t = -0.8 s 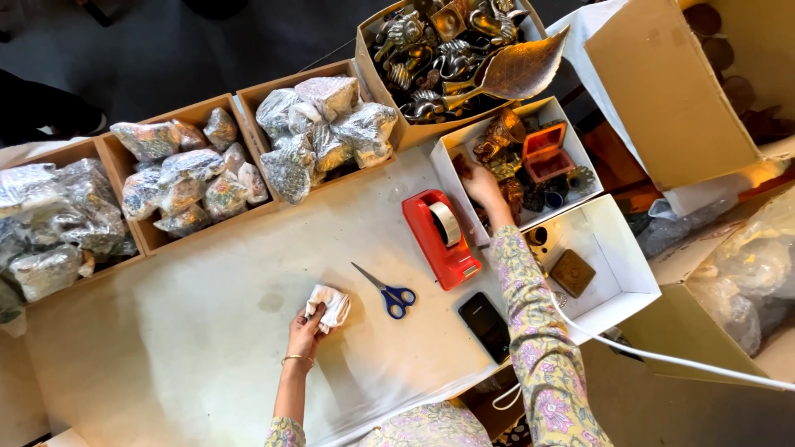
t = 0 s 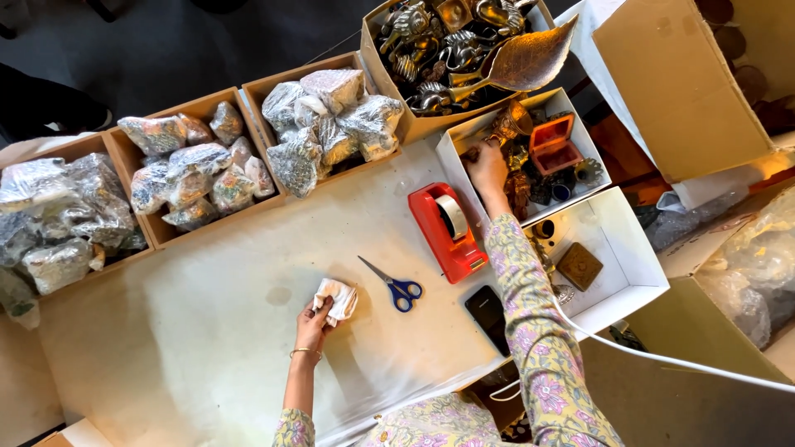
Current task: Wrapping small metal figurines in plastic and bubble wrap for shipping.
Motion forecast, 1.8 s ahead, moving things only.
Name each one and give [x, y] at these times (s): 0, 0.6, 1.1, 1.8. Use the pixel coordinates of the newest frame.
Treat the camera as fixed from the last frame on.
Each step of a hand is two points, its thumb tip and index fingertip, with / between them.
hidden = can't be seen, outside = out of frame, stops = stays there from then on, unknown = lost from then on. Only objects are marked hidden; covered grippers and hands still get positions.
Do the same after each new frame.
folded white cloth: [337, 299] [338, 286] [253, 341] [352, 323]
small brown metal figurine: [472, 154] [432, 217] [309, 300] [310, 301]
left hand: [328, 299]/[333, 294] [332, 287]/[334, 285] [253, 346]/[251, 339] [326, 330]/[304, 316]
right hand: [465, 161]/[471, 146] [454, 218]/[457, 213] [335, 301]/[338, 283] [365, 323]/[356, 312]

